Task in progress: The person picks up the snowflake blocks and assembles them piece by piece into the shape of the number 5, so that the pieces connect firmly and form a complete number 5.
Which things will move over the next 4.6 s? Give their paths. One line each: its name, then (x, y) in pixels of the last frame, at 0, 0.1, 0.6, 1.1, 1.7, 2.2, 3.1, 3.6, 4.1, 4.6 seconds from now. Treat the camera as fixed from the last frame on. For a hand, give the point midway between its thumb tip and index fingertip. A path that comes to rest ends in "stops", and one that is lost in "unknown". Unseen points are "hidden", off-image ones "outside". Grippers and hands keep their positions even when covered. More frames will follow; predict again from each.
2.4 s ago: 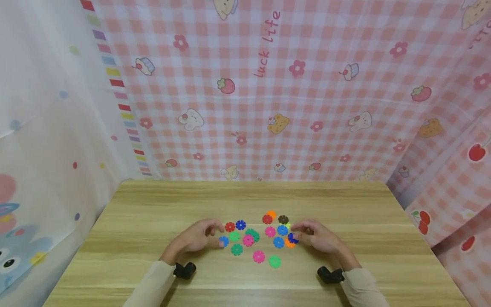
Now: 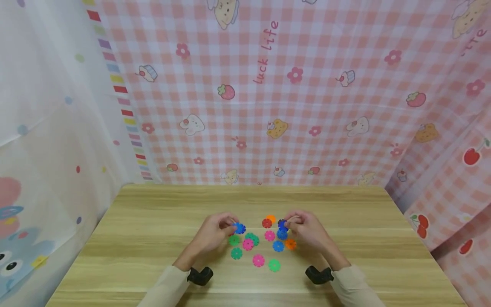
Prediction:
light blue snowflake block: (238, 228) (240, 227) (250, 223) (253, 222) (255, 222) (256, 222) (259, 225) stops
dark blue snowflake block: (282, 224) (281, 224) (270, 223) (265, 223) (263, 223) (262, 223) (264, 226) (265, 228) stops
left hand: (237, 223) (239, 222) (248, 219) (252, 217) (252, 219) (252, 219) (255, 222) (257, 223) stops
right hand: (282, 219) (279, 218) (269, 215) (264, 215) (262, 216) (261, 216) (261, 219) stops

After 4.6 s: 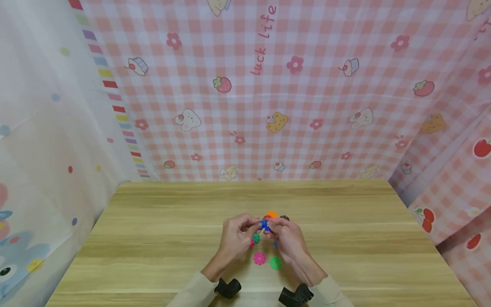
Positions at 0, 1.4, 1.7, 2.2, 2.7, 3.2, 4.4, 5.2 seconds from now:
light blue snowflake block: (262, 224) (261, 221) (262, 222) (263, 223) (262, 222) (261, 220) (242, 226) (240, 228)
dark blue snowflake block: (267, 227) (269, 223) (268, 223) (267, 223) (267, 223) (268, 220) (248, 220) (245, 220)
left hand: (259, 222) (259, 217) (260, 218) (260, 220) (260, 219) (257, 217) (247, 218) (248, 216)
right hand: (264, 219) (267, 215) (268, 214) (266, 215) (266, 214) (268, 212) (289, 232) (289, 234)

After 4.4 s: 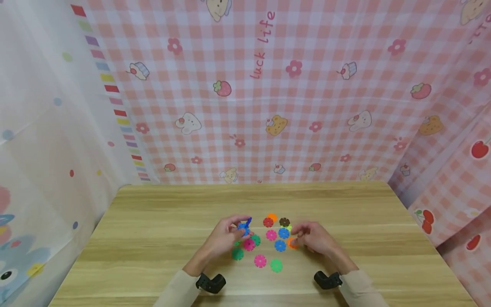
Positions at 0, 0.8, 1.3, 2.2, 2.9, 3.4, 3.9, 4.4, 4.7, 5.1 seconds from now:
light blue snowflake block: (242, 229) (241, 230) (244, 232) (252, 233) (253, 236) (252, 235) (251, 238) (244, 238) (239, 238) (233, 236)
dark blue snowflake block: (249, 223) (245, 223) (247, 221) (255, 221) (256, 224) (256, 227) (252, 227) (243, 225) (239, 223) (235, 224)
orange snowflake block: (292, 242) (293, 240) (287, 227) (266, 213) (263, 218) (264, 220) (262, 221) (253, 221) (248, 221) (243, 219)
left hand: (247, 220) (248, 218) (248, 216) (257, 219) (258, 222) (260, 223) (259, 218) (254, 217) (249, 215) (244, 214)
right hand: (289, 234) (289, 236) (287, 222) (266, 206) (262, 211) (263, 214) (262, 214) (269, 210) (282, 208) (286, 214)

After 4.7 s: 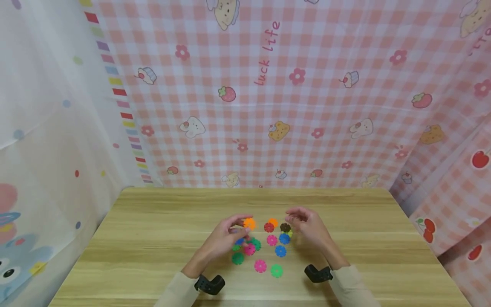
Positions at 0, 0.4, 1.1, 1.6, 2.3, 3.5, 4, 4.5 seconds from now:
light blue snowflake block: (240, 241) (234, 239) hidden hidden hidden (238, 228) stops
brown snowflake block: (285, 227) (285, 227) (285, 227) (286, 227) (278, 219) (263, 219) stops
right hand: (283, 213) (287, 219) (283, 221) (285, 222) (275, 213) (262, 213) stops

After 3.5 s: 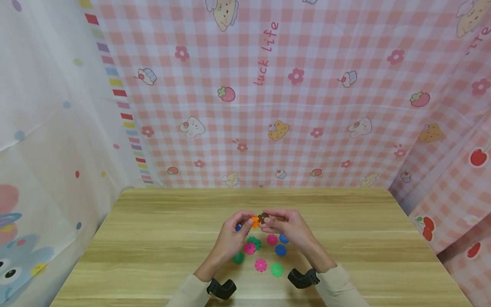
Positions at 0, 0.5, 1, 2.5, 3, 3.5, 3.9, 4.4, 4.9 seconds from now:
light blue snowflake block: (238, 228) (238, 228) (238, 227) (242, 231) (241, 237) (239, 243) (236, 243) (234, 242) hidden
orange snowflake block: (255, 222) (255, 221) (255, 220) (256, 222) (251, 223) (244, 225) (242, 225) (240, 224) (238, 222)
brown snowflake block: (263, 218) (262, 217) (262, 217) (263, 219) (258, 218) (249, 218) (246, 218) stops
right hand: (262, 212) (262, 210) (261, 209) (262, 210) (268, 208) (282, 215) (283, 229) stops

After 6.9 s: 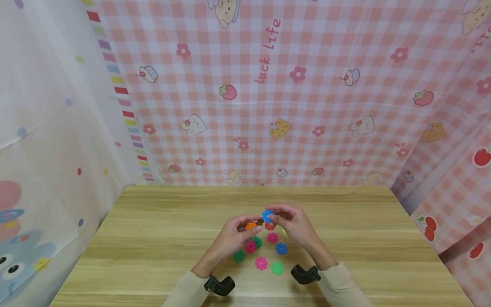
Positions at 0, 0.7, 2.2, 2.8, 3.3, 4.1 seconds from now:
orange snowflake block: (251, 226) (250, 227) (248, 227) (243, 232) (233, 233) (234, 232)
brown snowflake block: (259, 222) (258, 223) (256, 222) (244, 221) hidden hidden
light blue snowflake block: (268, 216) (265, 219) (261, 217) (246, 213) (237, 212) (235, 213)
left hand: (261, 220) (260, 221) (257, 216) (247, 214) (238, 209) (236, 208)
right hand: (266, 211) (264, 213) (267, 212) (283, 218) (287, 224) (286, 228)

